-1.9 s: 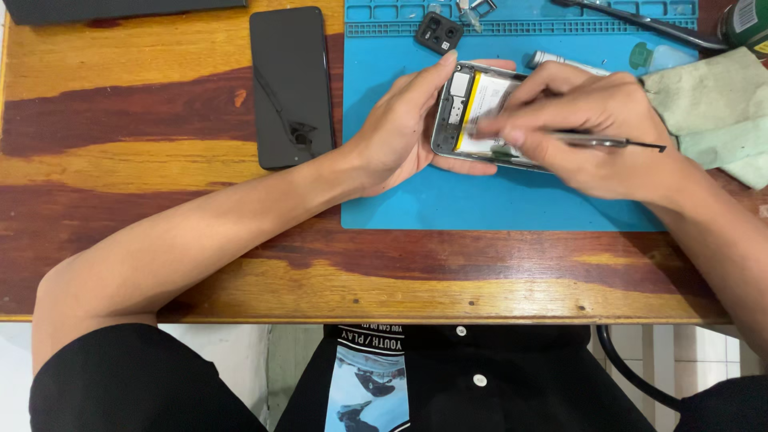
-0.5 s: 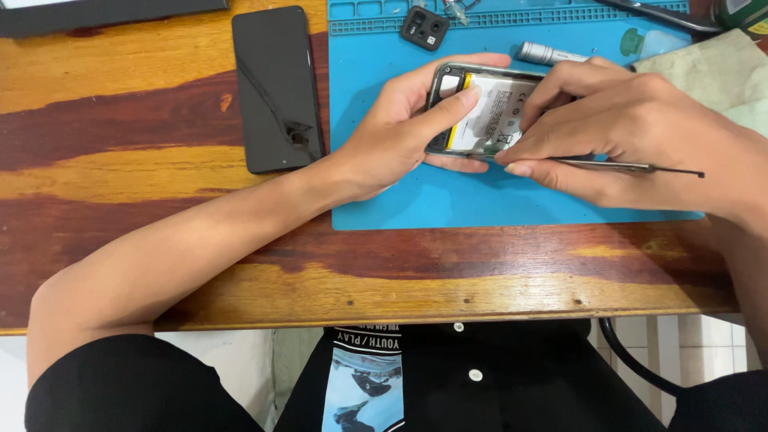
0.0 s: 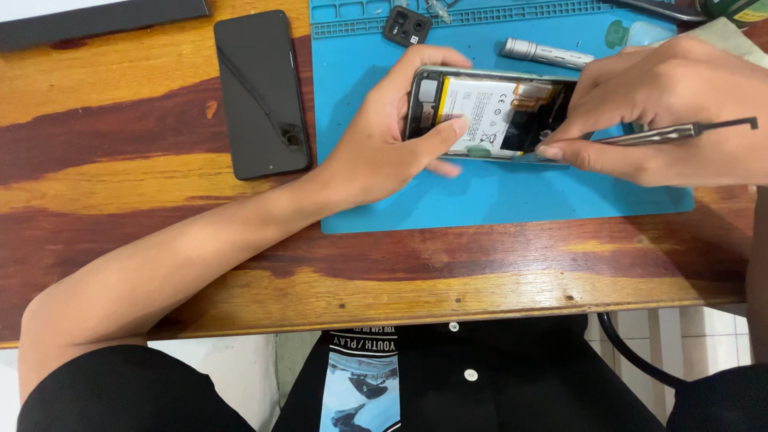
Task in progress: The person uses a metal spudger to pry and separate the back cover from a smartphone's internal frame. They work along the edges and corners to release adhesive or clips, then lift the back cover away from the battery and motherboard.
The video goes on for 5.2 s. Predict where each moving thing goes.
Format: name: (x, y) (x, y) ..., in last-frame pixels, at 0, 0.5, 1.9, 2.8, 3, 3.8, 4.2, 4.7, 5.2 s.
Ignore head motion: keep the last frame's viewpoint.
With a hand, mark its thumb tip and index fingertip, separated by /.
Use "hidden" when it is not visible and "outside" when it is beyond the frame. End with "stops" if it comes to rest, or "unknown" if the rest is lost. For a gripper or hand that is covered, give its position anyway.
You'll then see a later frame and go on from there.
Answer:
opened smartphone with exposed battery: (494, 118) (490, 124) (479, 127) (479, 126) (476, 126) (478, 128) (476, 129) (476, 127) (480, 132)
metal spudger: (638, 138) (665, 118) (635, 109) (603, 133) (596, 135) (588, 142) (553, 156) (479, 171) (634, 137)
left hand: (467, 126)/(472, 68) (448, 128)/(425, 89) (454, 171)/(415, 102) (458, 165)/(423, 110) (455, 164)/(420, 111) (453, 162)/(422, 108) (450, 163)/(422, 108) (449, 162)/(419, 105) (453, 164)/(424, 110)
right hand: (553, 164)/(560, 147) (596, 148)/(608, 140) (591, 140)/(598, 120) (570, 153)/(592, 143) (565, 153)/(594, 137) (547, 161)/(580, 140) (523, 171)/(553, 156) (469, 180)/(511, 184) (580, 165)/(625, 140)

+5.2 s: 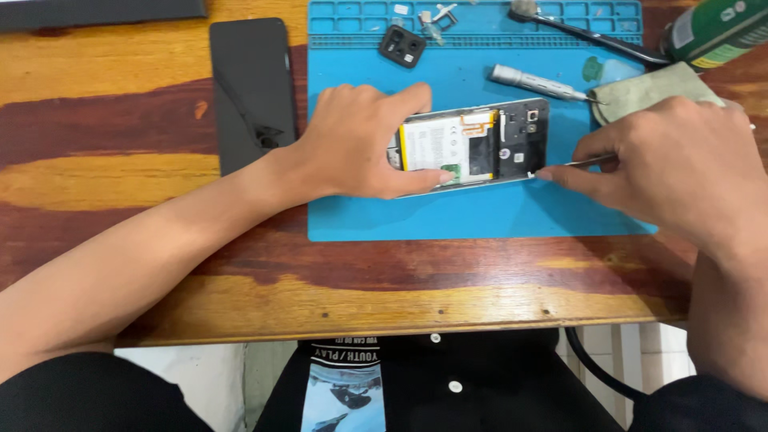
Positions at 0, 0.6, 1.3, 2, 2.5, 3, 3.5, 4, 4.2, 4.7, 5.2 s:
metal spudger: (602, 158) (611, 152) (622, 144) (614, 145) (625, 142) (622, 144) (612, 147) (618, 145) (613, 145) (613, 145) (601, 153)
right hand: (554, 183)/(594, 161) (563, 174)/(601, 150) (575, 167)/(613, 144) (572, 170)/(606, 146) (572, 167)/(610, 143) (574, 172)/(611, 145) (569, 173)/(605, 148) (573, 172)/(611, 147) (571, 173)/(606, 149) (571, 175)/(607, 153) (558, 180)/(595, 154)

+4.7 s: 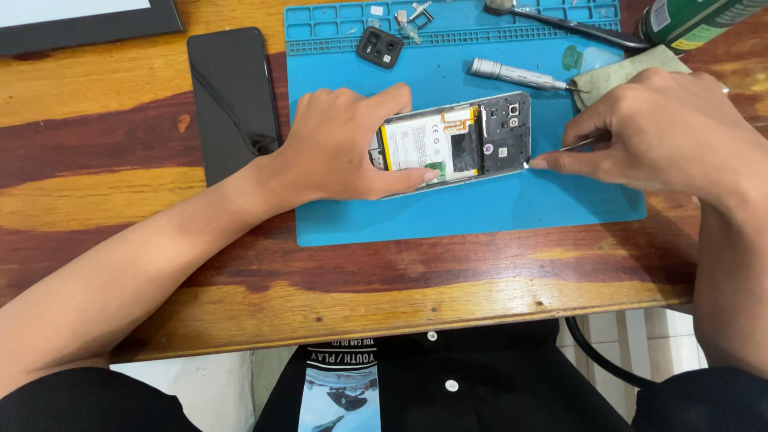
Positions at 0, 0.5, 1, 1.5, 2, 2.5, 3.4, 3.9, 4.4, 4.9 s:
metal spudger: (596, 139) (585, 148) (569, 151) (580, 149) (568, 152) (565, 152) (531, 165) (571, 153) (563, 154) (572, 151)
right hand: (557, 170)/(591, 148) (544, 176)/(580, 149) (528, 178)/(558, 155) (537, 178)/(569, 152) (532, 177)/(567, 154) (528, 177)/(560, 152) (501, 182)/(536, 162) (528, 179)/(565, 155) stops

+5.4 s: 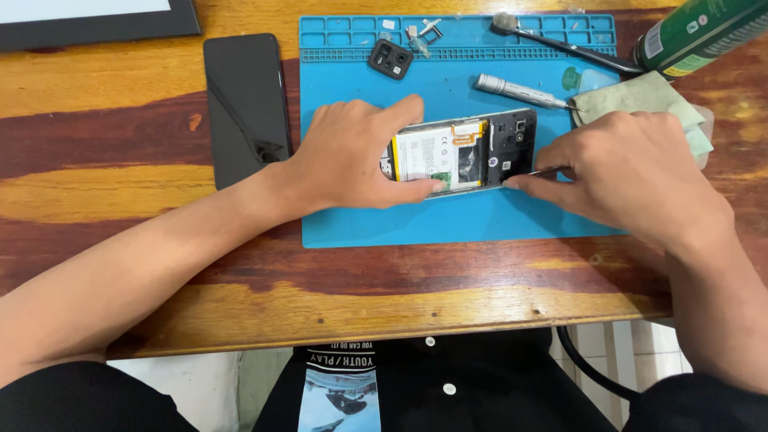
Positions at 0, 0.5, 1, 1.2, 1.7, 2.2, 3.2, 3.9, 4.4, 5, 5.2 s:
opened smartphone with exposed battery: (457, 155) (458, 156) (457, 155) (457, 156) (465, 165) (474, 171) (468, 166) (465, 166) (459, 158) stops
metal spudger: (558, 170) (567, 168) (560, 169) (563, 169) (580, 164) (602, 176) (549, 176) (540, 177) (574, 174) (577, 171) (559, 174)
left hand: (434, 184)/(409, 136) (433, 187)/(410, 134) (433, 187)/(408, 138) (433, 186)/(406, 139) (436, 196)/(421, 135) (439, 196)/(419, 159) (436, 197)/(421, 148) (433, 198)/(422, 142) (434, 195)/(417, 129) stops
right hand: (523, 186)/(555, 165) (516, 185)/(554, 167) (521, 190)/(550, 170) (520, 189)/(547, 169) (549, 189)/(578, 163) (565, 196)/(550, 181) (565, 184)/(566, 177) (551, 188)/(571, 186) (555, 187)/(577, 172) (553, 188)/(573, 170) (544, 189)/(565, 173)

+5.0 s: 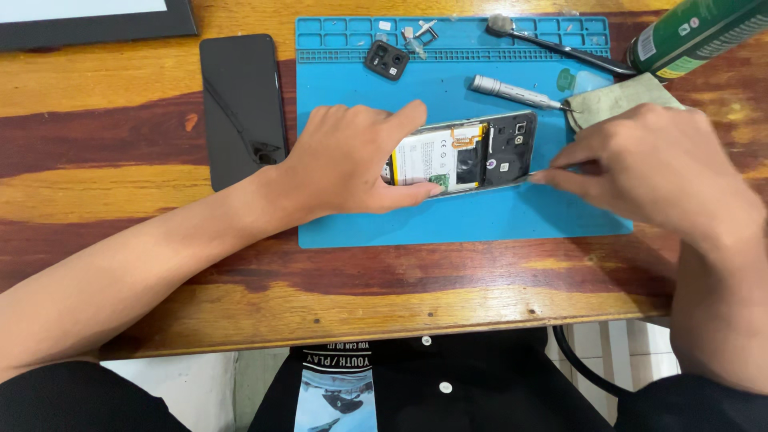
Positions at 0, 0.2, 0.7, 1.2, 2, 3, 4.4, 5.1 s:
metal spudger: (568, 168) (550, 171) (547, 172) (524, 175) (548, 168) (541, 172) (538, 173) (507, 181)
right hand: (545, 185)/(564, 167) (535, 186)/(556, 170) (528, 184)/(552, 165) (510, 189)/(542, 169) (514, 189)/(545, 167) (515, 190)/(543, 171) (525, 187)/(553, 174) (507, 192)/(540, 182)

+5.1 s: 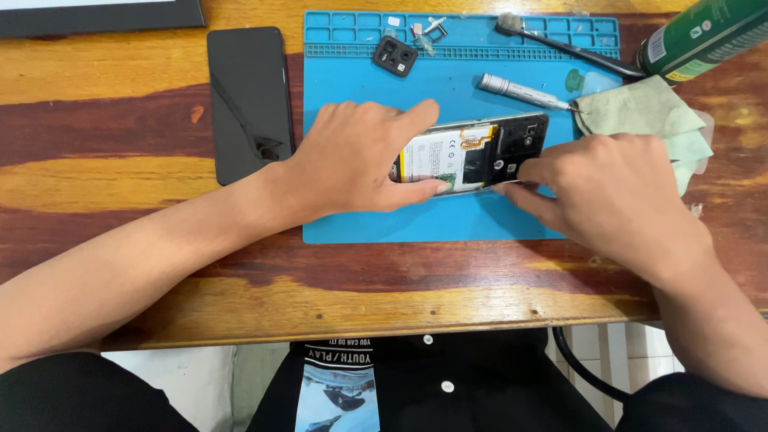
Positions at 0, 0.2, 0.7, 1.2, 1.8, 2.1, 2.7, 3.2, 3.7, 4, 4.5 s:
metal spudger: (515, 181) (546, 174) (518, 179) (571, 168) (539, 176) (516, 184) (509, 182) (496, 184) (469, 190) (490, 188) (511, 184)
right hand: (515, 192)/(548, 183) (532, 188)/(561, 176) (514, 186)/(541, 176) (534, 189)/(562, 174) (530, 190)/(550, 177) (517, 195)/(543, 187) (507, 192)/(529, 185) (493, 192)/(520, 188) (470, 199)/(502, 198) (480, 198)/(502, 190) (478, 196)/(493, 185)

